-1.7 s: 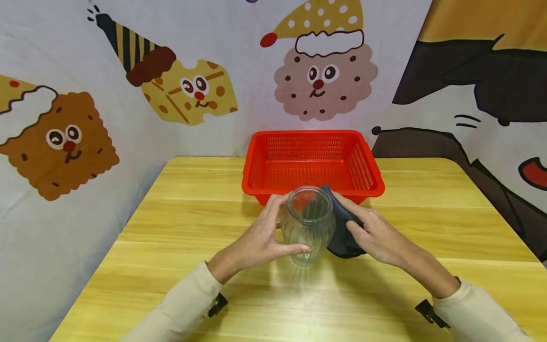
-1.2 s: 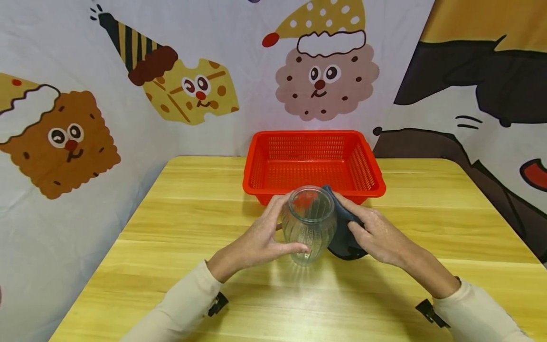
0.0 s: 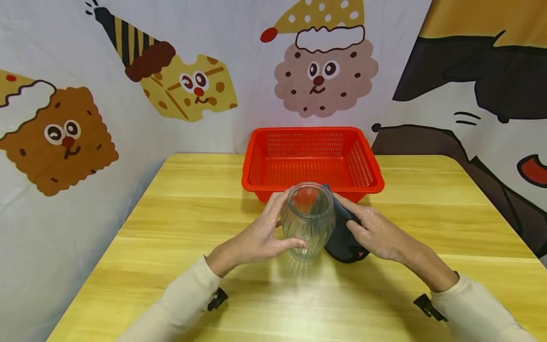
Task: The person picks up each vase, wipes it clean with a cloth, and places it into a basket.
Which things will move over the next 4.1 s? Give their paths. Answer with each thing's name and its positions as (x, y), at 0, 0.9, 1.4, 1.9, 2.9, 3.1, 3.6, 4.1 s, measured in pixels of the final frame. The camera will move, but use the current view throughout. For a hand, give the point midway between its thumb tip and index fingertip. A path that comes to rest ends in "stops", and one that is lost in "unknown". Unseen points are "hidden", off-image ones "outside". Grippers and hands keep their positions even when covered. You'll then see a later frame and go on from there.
dark gray and pink cloth: (344, 232) (344, 236) (344, 239) (345, 241) (345, 243) (344, 245) (343, 247) (343, 250)
right hand: (339, 206) (340, 209) (340, 210) (339, 211) (340, 212) (339, 213) (340, 214) (337, 221)

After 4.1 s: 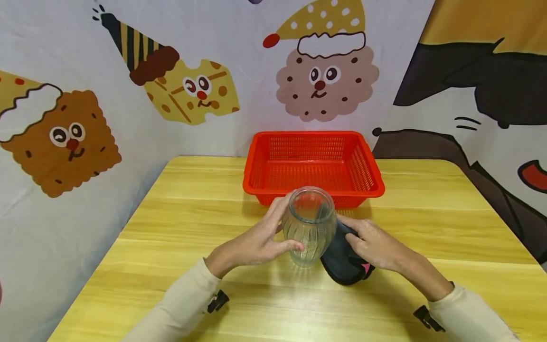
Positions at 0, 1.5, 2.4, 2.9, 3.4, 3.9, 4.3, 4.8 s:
dark gray and pink cloth: (344, 253) (343, 257) (344, 258) (349, 247) (354, 227) (349, 226) (344, 231) (343, 235)
right hand: (337, 224) (330, 233) (329, 232) (344, 217) (356, 202) (345, 202) (338, 212) (339, 214)

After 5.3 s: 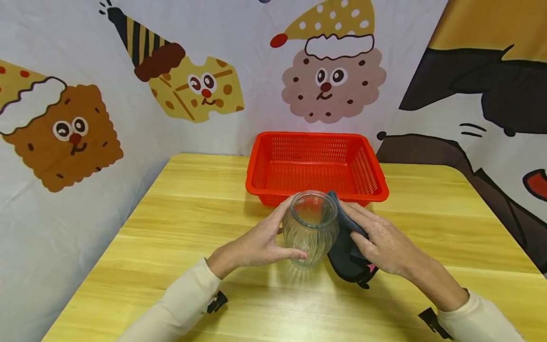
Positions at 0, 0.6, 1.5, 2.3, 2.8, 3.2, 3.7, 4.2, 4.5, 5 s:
dark gray and pink cloth: (348, 246) (348, 245) (347, 248) (347, 252) (347, 253) (348, 254) (348, 257) (348, 262) stops
right hand: (345, 218) (344, 220) (345, 224) (344, 227) (343, 228) (344, 228) (342, 231) (341, 235) (338, 236) (337, 239)

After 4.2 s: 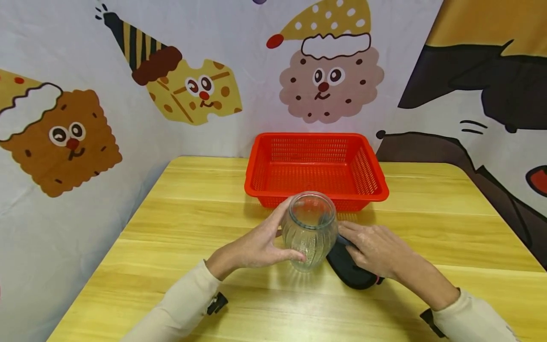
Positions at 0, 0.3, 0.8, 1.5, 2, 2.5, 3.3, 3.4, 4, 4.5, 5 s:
dark gray and pink cloth: (349, 263) (349, 263) (349, 266) (350, 268) (350, 268) (351, 268) (351, 265) (352, 266) (361, 261) (357, 249) (355, 239)
right hand: (341, 236) (338, 237) (337, 241) (337, 248) (337, 249) (337, 248) (337, 247) (337, 248) (342, 247) (352, 220) (350, 204)

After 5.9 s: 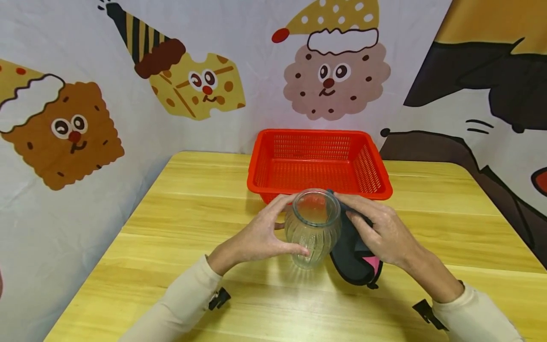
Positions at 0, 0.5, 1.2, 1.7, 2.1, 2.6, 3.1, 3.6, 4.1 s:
dark gray and pink cloth: (354, 243) (355, 246) (355, 251) (356, 252) (355, 254) (354, 257) (354, 260) (354, 265) (354, 266)
right hand: (344, 207) (344, 208) (343, 211) (343, 211) (344, 213) (343, 215) (343, 218) (341, 224) (341, 226)

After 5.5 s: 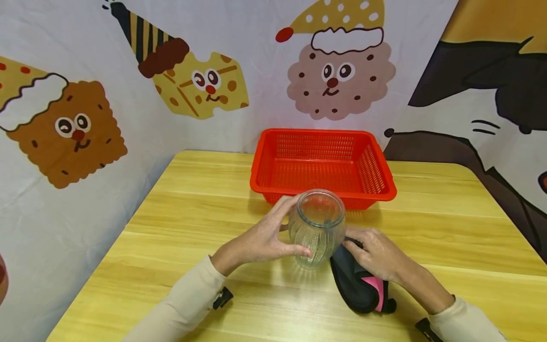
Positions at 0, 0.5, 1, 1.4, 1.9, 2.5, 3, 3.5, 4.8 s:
dark gray and pink cloth: (358, 276) (359, 280) (360, 280) (360, 282) (360, 281) (363, 282) (370, 277) (369, 252) (357, 245)
right hand: (338, 237) (336, 244) (336, 246) (335, 249) (336, 248) (340, 249) (341, 238) (357, 213) (339, 205)

